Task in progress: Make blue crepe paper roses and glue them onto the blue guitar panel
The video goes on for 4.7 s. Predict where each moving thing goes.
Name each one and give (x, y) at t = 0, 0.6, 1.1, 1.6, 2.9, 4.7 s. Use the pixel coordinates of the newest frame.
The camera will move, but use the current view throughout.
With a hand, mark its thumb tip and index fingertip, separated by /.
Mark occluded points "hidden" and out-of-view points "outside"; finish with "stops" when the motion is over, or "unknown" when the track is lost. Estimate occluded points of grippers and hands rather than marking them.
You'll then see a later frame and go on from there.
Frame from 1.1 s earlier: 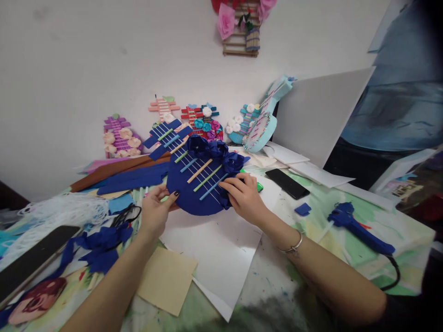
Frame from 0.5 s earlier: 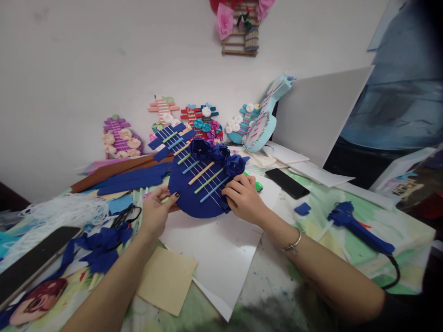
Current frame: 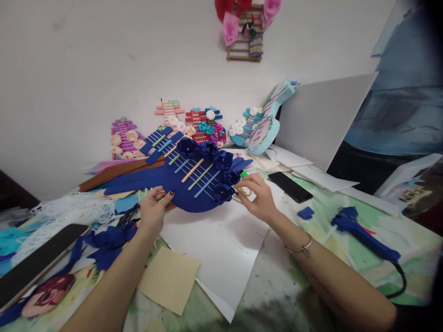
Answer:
blue guitar panel with roses: (192, 174) (196, 174) (194, 171) (199, 172) (194, 172) (199, 192)
right hand: (239, 192)/(235, 189) (227, 199)/(227, 200) (235, 190)/(240, 194) (238, 194)/(238, 191) (241, 185)/(239, 186) (235, 204)/(237, 208)

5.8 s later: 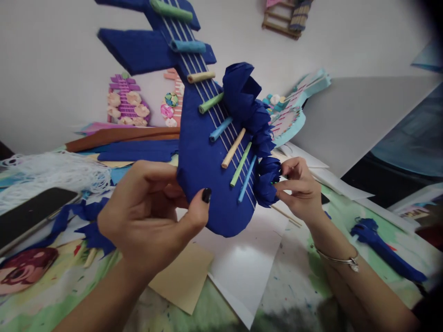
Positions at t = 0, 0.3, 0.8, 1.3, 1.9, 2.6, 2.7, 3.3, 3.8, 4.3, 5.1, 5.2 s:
blue guitar panel with roses: (220, 143) (225, 148) (214, 161) (224, 170) (234, 160) (288, 131) (290, 127) (247, 141) (196, 158) (210, 154) (190, 158) (190, 160)
left hand: (205, 186)/(190, 179) (200, 165)/(190, 161) (182, 162)/(174, 156) (207, 182)/(201, 168) (217, 183)/(211, 171) outside/(108, 23) outside (234, 140)/(217, 105) (181, 100)/(181, 110) (148, 95)/(146, 99) (160, 91)/(160, 97) (162, 96)/(160, 101)
right hand: (272, 188)/(271, 189) (296, 173)/(300, 172) (265, 188)/(254, 176) (259, 194)/(255, 189) (270, 181)/(266, 170) (299, 158)/(297, 159) (296, 158)/(291, 156) unknown

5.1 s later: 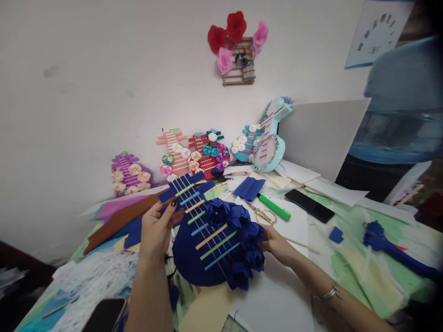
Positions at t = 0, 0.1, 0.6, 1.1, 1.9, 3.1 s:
blue guitar panel with roses: (211, 237) (212, 238) (213, 245) (215, 247) (222, 234) (199, 181)
left hand: (178, 202)/(174, 196) (179, 203)/(174, 197) (180, 206)/(178, 201) (179, 210)/(176, 206) (178, 220)/(174, 216) (185, 199)/(179, 195)
right hand: (256, 249)/(247, 234) (257, 249)/(246, 235) (264, 259)/(250, 246) (267, 254)/(255, 244) (270, 245)/(256, 235) (261, 222)/(260, 220)

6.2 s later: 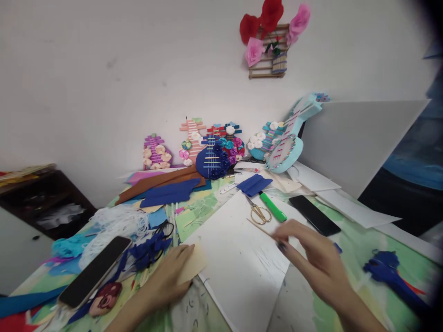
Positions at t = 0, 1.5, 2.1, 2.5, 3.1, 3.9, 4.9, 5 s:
beige square card: (192, 264) (170, 229) (170, 229) (170, 229) (170, 229) hidden hidden (169, 204)
blue crepe paper sheet: (254, 184) hidden (215, 205) (225, 250) (223, 261) (221, 246) stops
thin wooden stick: (267, 233) (265, 224) (261, 223) (273, 232) (299, 253) stops
right hand: (283, 247)/(278, 237) (273, 232)/(264, 227) (272, 229)/(265, 228) (274, 234)/(270, 235) (245, 254)/(236, 235) (248, 254)/(239, 236) unknown

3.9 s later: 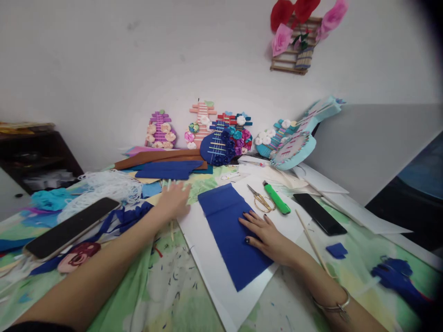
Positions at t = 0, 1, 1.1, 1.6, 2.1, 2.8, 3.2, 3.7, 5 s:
beige square card: hidden hidden (169, 171) (231, 222) (240, 231) (235, 239) (235, 237) (234, 240) (233, 240)

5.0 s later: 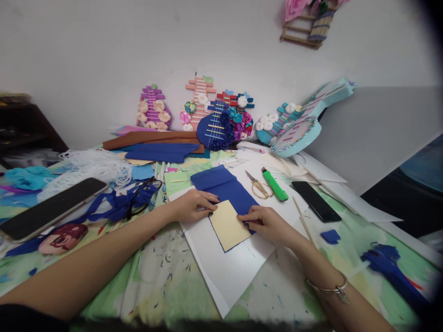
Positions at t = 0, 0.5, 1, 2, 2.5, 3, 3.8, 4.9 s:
green utility knife: (275, 185) (275, 185) (275, 185) (275, 185) (275, 185) (275, 185) (275, 185) (300, 179)
left hand: (212, 211)/(220, 212) (213, 215)/(219, 213) (212, 215)/(217, 211) (210, 211)/(218, 212) (211, 212)/(217, 212) (210, 212)/(217, 212) (226, 235)/(225, 221) (223, 242)/(235, 216)
right hand: (247, 223)/(235, 223) (247, 223)/(236, 224) (249, 222)/(234, 221) (250, 221)/(235, 219) (250, 220)/(235, 219) (249, 220)/(235, 219) (252, 215)/(239, 212) (297, 185)/(299, 173)

